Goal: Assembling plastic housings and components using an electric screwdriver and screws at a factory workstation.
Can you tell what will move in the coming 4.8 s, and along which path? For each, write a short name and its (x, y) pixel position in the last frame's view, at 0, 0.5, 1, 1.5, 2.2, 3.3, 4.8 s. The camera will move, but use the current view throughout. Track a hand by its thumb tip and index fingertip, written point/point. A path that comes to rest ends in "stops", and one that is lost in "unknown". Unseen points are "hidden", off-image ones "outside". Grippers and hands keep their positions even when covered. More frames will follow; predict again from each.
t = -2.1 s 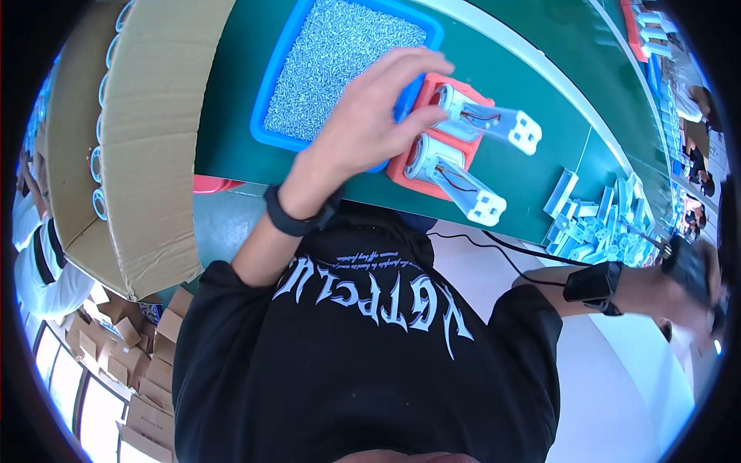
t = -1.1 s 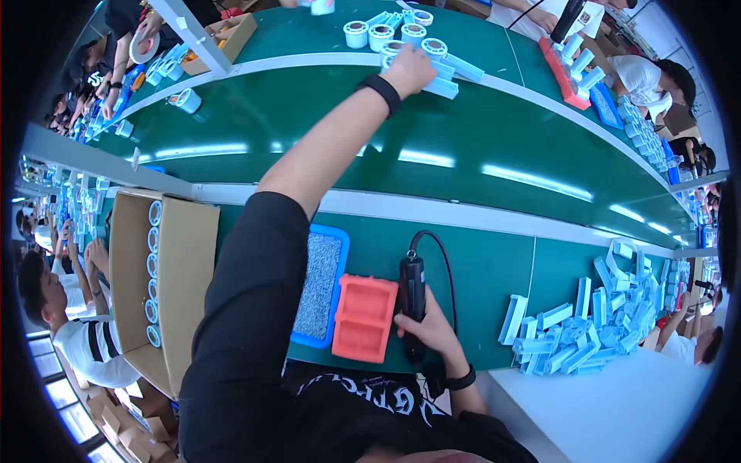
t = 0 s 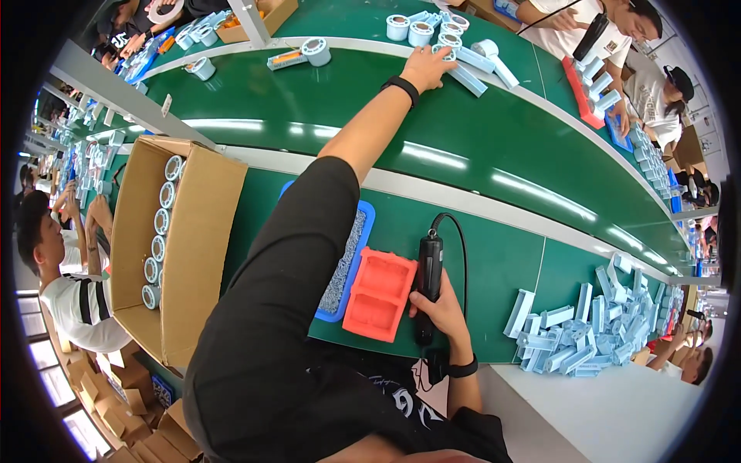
black electric screwdriver: (428, 285) (433, 289) (463, 280) (459, 262) stops
assembled light blue housing with handle: (457, 71) (385, 39) (376, 41) (376, 41) (376, 41) hidden hidden
light blue cylindrical housing with wires: hidden hidden hidden hidden hidden (293, 396) (393, 273)
left hand: (440, 78)/(453, 68) (380, 45)/(393, 38) (359, 112)/(356, 91) (95, 342)/(81, 325) (220, 167)/(207, 136) (279, 448)/(297, 388) (373, 342)/(381, 308)
right hand: (410, 295)/(420, 272) (416, 298)/(427, 275) (455, 266)/(478, 244) (272, 334)/(236, 274) (180, 213)/(183, 205) (308, 422)/(296, 416) (394, 297)/(398, 259)

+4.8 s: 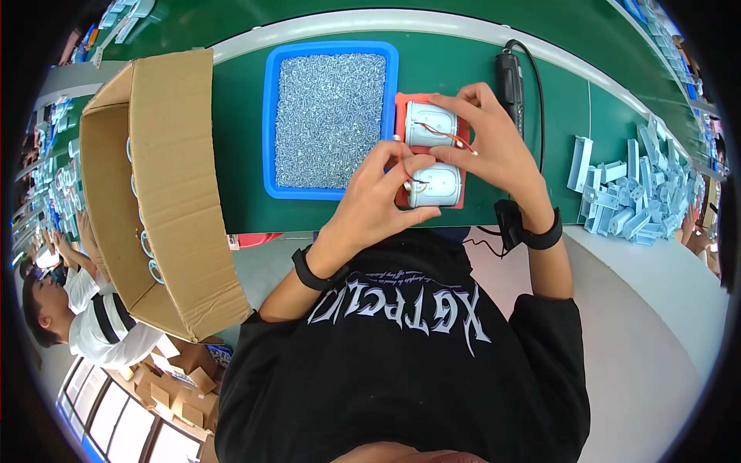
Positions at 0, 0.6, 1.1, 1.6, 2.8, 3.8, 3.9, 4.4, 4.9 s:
light blue cylindrical housing with wires: (434, 185) (429, 177) stops
light blue plastic handle shell: (579, 163) (579, 163) (579, 163) (571, 152) (504, 133) (450, 117) (442, 118) (437, 119) (435, 124)
left hand: (429, 214)/(431, 165) (422, 205)/(424, 162) (417, 198)/(431, 168) (378, 168)/(400, 134) (437, 122)/(441, 117) (428, 147)/(426, 106) (428, 146)/(422, 105) (430, 142)/(425, 107) (433, 143)/(426, 110)
right hand: (443, 149)/(436, 100) (456, 154)/(447, 103) (505, 396)/(513, 386) (560, 163)/(579, 137) (485, 179)/(508, 107) (442, 139)/(444, 106) (441, 139)/(443, 106) (439, 138)/(445, 112) (443, 136)/(451, 111)

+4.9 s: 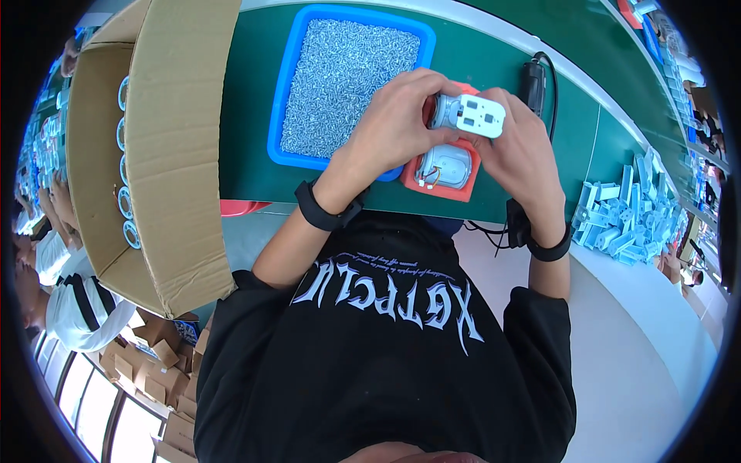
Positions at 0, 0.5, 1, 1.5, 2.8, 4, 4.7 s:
light blue plastic handle shell: (472, 115) (481, 117) (468, 113) (495, 117) stops
light blue plastic handle shell: hidden hidden hidden hidden (511, 178) (526, 196) (479, 182)
left hand: (453, 133)/(452, 100) (458, 137)/(455, 99) (453, 135)/(459, 96) (432, 127)/(442, 88) (448, 172)/(460, 162) (448, 176)/(468, 173) (429, 182)/(444, 143)
right hand: (466, 128)/(480, 106) (465, 129)/(480, 105) (470, 128)/(476, 107) (556, 151)/(576, 124) (508, 199)/(532, 155) (506, 229)/(519, 165) (453, 188)/(466, 160)

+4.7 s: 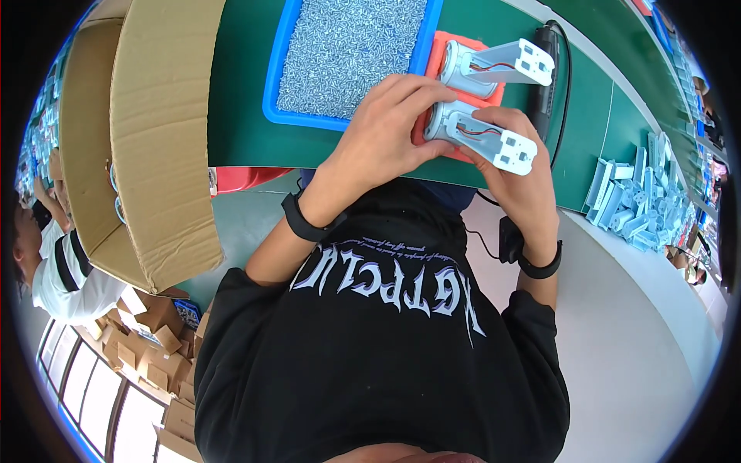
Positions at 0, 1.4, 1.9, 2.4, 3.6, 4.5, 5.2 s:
black electric screwdriver: (544, 87) (563, 96) hidden hidden (680, 256) (643, 256) (634, 242)
left hand: (437, 143)/(454, 98) (380, 105)/(379, 95) (367, 75)/(372, 69) (429, 126)/(435, 116) (467, 151)/(476, 139) (410, 106)/(413, 97) (455, 131)/(458, 121)
right hand: (464, 148)/(478, 117) (554, 99)/(568, 83) unknown

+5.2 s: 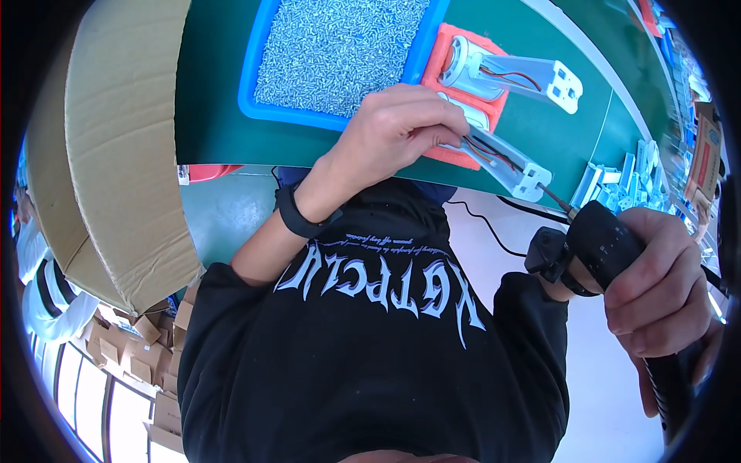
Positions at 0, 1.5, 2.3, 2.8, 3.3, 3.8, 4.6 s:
black electric screwdriver: (628, 278) (640, 276) (639, 271) (643, 260) (658, 279) (649, 280) (619, 289)
left hand: (453, 133)/(460, 125) (373, 91)/(374, 87) (445, 120)/(455, 111) (452, 120)/(459, 110) (457, 139)/(469, 135) (441, 120)/(462, 120) (397, 97)/(401, 92)
right hand: (616, 399)/(639, 354) (620, 398)/(659, 349) (637, 401)/(666, 336) (645, 398)/(678, 340) (666, 391)/(682, 347) (663, 397)/(679, 347) (613, 411)/(638, 383)

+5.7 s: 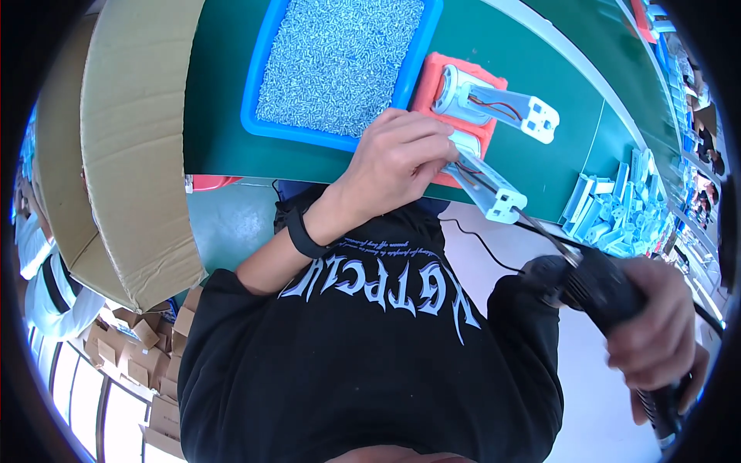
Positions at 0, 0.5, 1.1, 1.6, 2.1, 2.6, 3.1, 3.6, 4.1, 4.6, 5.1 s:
black electric screwdriver: (623, 315) (655, 288) (686, 256) (674, 232) (648, 228) (646, 224) (648, 209) (680, 223) (673, 234) (670, 231) (647, 225)
left hand: (441, 154)/(447, 156) (463, 107)/(481, 98) (468, 106)/(484, 99) (471, 107)/(488, 103) (367, 114)/(372, 99) (367, 79)/(370, 71) (466, 105)/(474, 94) (466, 104)/(478, 98) (467, 118)/(480, 113) (468, 120)/(481, 108) (369, 100)/(369, 91)

